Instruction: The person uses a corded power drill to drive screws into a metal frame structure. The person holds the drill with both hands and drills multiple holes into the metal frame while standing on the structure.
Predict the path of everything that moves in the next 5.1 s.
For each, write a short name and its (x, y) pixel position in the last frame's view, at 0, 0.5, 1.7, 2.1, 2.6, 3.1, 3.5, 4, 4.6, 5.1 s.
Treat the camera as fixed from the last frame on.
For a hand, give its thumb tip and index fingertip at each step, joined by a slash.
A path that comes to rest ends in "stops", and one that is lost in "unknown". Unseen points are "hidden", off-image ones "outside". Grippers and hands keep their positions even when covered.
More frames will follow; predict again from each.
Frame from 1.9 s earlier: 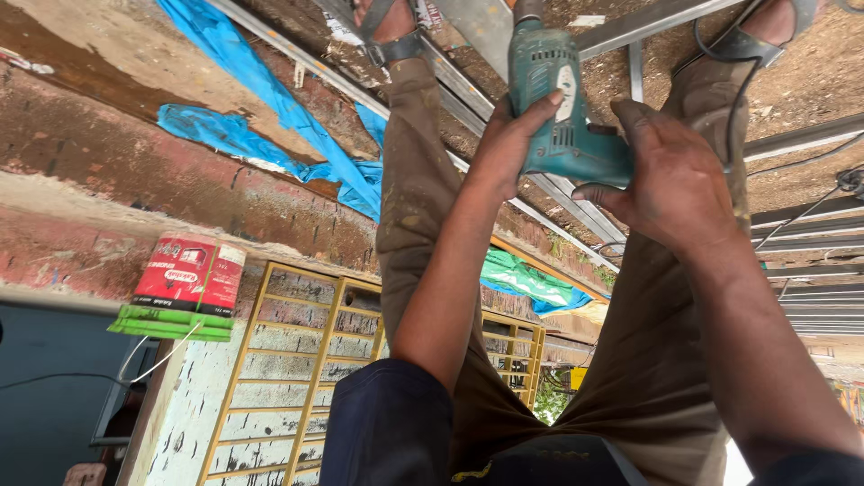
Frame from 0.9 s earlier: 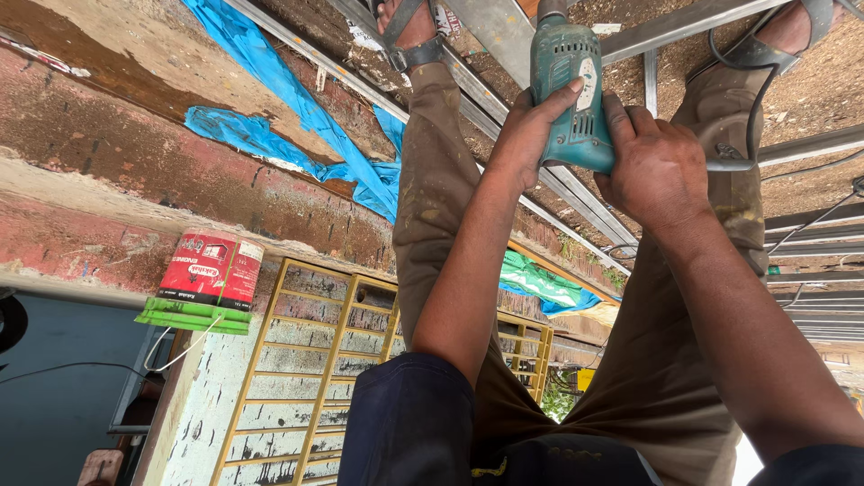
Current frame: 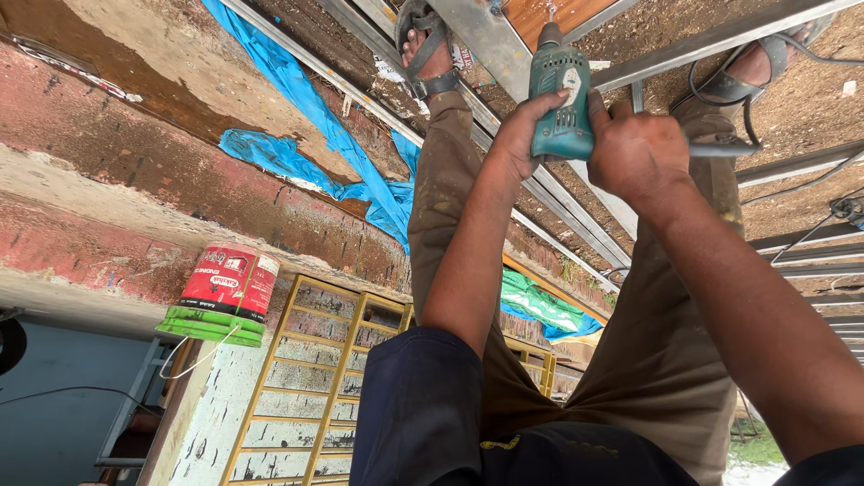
teal corded power drill: (562, 97) (611, 69) (599, 58) (595, 79) (565, 86) (626, 93) (614, 96) (638, 76) (650, 36) (648, 63)
left hand: (562, 94)/(575, 100) (628, 50)/(634, 62) (614, 35)/(626, 47) (622, 73)/(606, 79) (566, 71)/(587, 77) (660, 114)/(619, 88) (651, 126)/(598, 98) (656, 109)/(620, 75) (669, 107)/(623, 71) (653, 101)/(624, 89)
right hand: (600, 147)/(596, 94) (669, 133)/(654, 53) (656, 111)/(634, 43) (643, 144)/(640, 79) (613, 122)/(597, 76) (649, 176)/(667, 108) (639, 184)/(662, 115) (650, 173)/(686, 94) (665, 105)/(697, 42) (666, 150)/(695, 78)

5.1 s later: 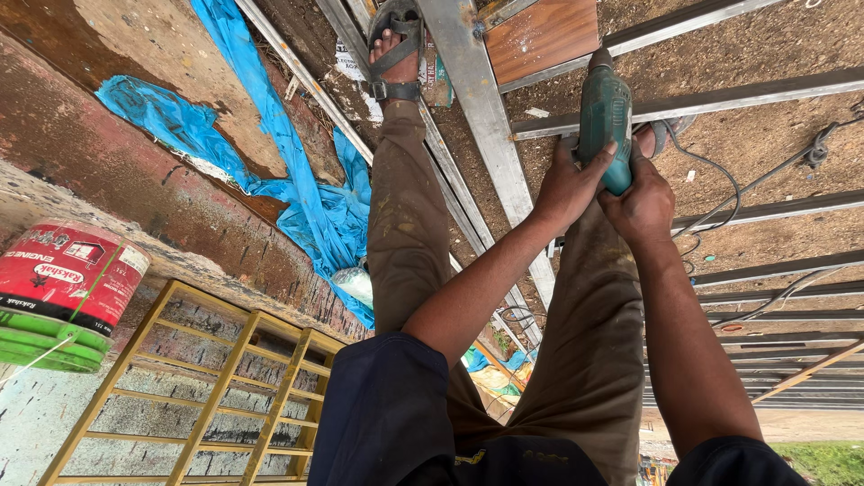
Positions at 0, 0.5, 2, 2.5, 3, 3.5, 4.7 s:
teal corded power drill: (606, 119) (551, 136) (555, 119) stops
left hand: (613, 149)/(582, 136) (570, 136)/(548, 134) (570, 116)/(573, 128) (579, 117)/(579, 127) (575, 116)/(577, 125) (572, 114)/(577, 125) (577, 111)/(582, 120)
right hand: (607, 193)/(635, 140) (574, 209)/(583, 146) (594, 171)/(590, 126) (603, 170)/(596, 117) (605, 167)/(595, 117) (602, 166)/(593, 115) (596, 176)/(597, 124)

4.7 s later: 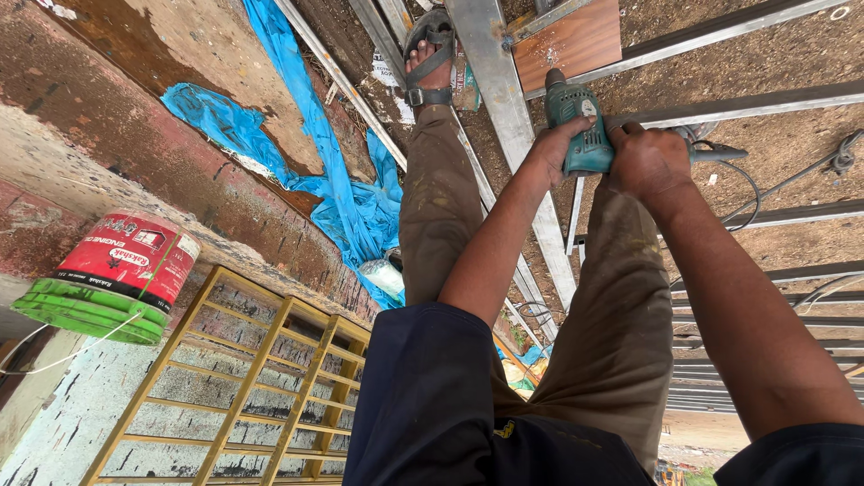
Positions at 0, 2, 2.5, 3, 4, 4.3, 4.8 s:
teal corded power drill: (575, 121) (552, 161) (556, 155) (559, 154) (568, 149) (572, 133) (573, 119)
left hand: (592, 117)/(598, 125) (576, 175)/(549, 167) (584, 170)/(551, 165) (586, 170)/(557, 164) (587, 162)/(566, 157) (586, 156)/(558, 134) (585, 154)/(560, 126)

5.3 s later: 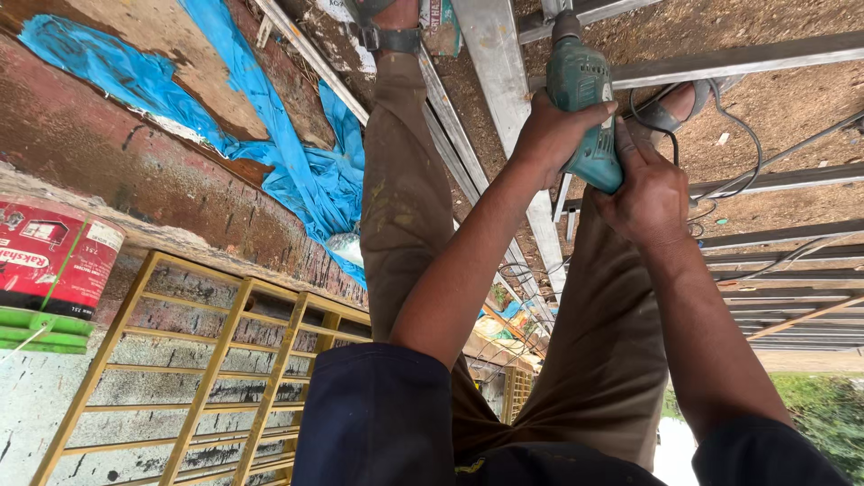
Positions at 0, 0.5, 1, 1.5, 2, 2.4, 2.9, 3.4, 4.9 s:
teal corded power drill: (583, 97) (581, 97) (581, 100) (581, 97) (583, 90) (590, 79) (591, 83) (599, 76) (615, 69)
left hand: (612, 106)/(576, 98) (612, 106)/(577, 97) (612, 106)/(573, 98) (608, 96)/(601, 109) (609, 86)/(603, 95) (615, 67)/(610, 83) (610, 69)/(612, 78) (620, 62)/(617, 74) (638, 56)/(639, 67)
right hand: (598, 187)/(620, 114) (605, 189)/(621, 114) (606, 191)/(621, 111) (609, 185)/(624, 103) (622, 178)/(627, 95) (644, 153)/(643, 80) (643, 143)/(632, 69) (663, 134)/(638, 59) (693, 118)/(660, 50)

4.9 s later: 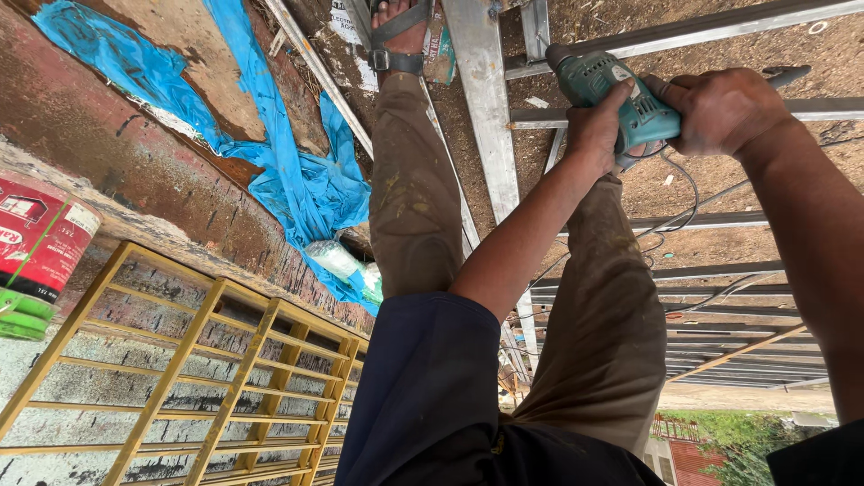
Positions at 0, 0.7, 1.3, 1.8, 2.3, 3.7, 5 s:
teal corded power drill: (610, 94) (613, 92) (573, 103) (573, 116) (573, 111) (580, 115) (581, 108)
left hand: (630, 84)/(628, 95) (637, 89)/(626, 95) (594, 111)/(595, 115) (604, 116)/(598, 119) (602, 120)/(594, 122) (607, 119)/(596, 120) (604, 107)/(598, 110)
right hand: (676, 139)/(650, 80) (668, 139)/(651, 81) (597, 176)/(611, 110) (599, 174)/(611, 112) (593, 179)/(612, 115) (609, 186)/(617, 119) (619, 159)/(617, 106)

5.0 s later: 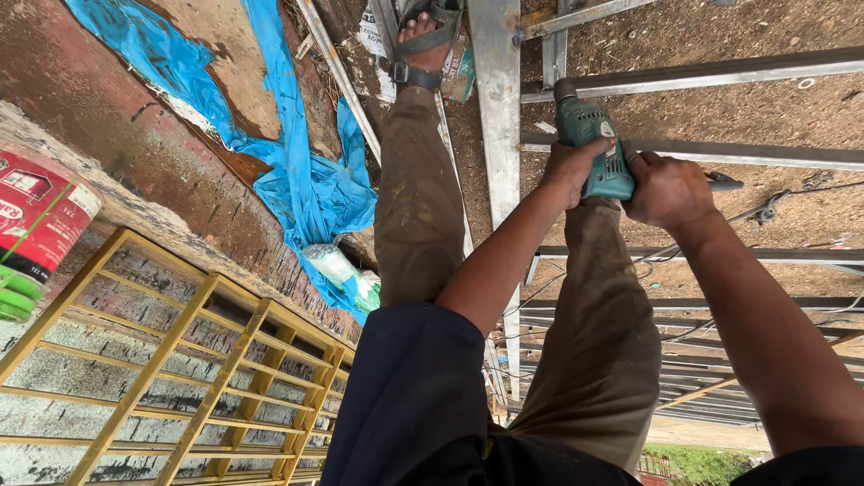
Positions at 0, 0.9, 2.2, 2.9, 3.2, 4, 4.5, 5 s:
teal corded power drill: (590, 138) (595, 132) (610, 119) (584, 144) (581, 146) (564, 153) (586, 139) (598, 131)
left hand: (612, 139)/(605, 142) (616, 136)/(613, 140) (642, 115)/(606, 124) (603, 163)/(585, 152) (599, 165)/(586, 155) (576, 172)/(559, 149) (608, 153)/(570, 147) (615, 125)/(619, 132)
right hand: (622, 190)/(624, 140) (636, 183)/(631, 143) (640, 182)/(651, 142) (593, 205)/(615, 157) (596, 209)/(613, 159) (571, 210)/(589, 172) (586, 210)/(612, 163) (628, 182)/(633, 133)

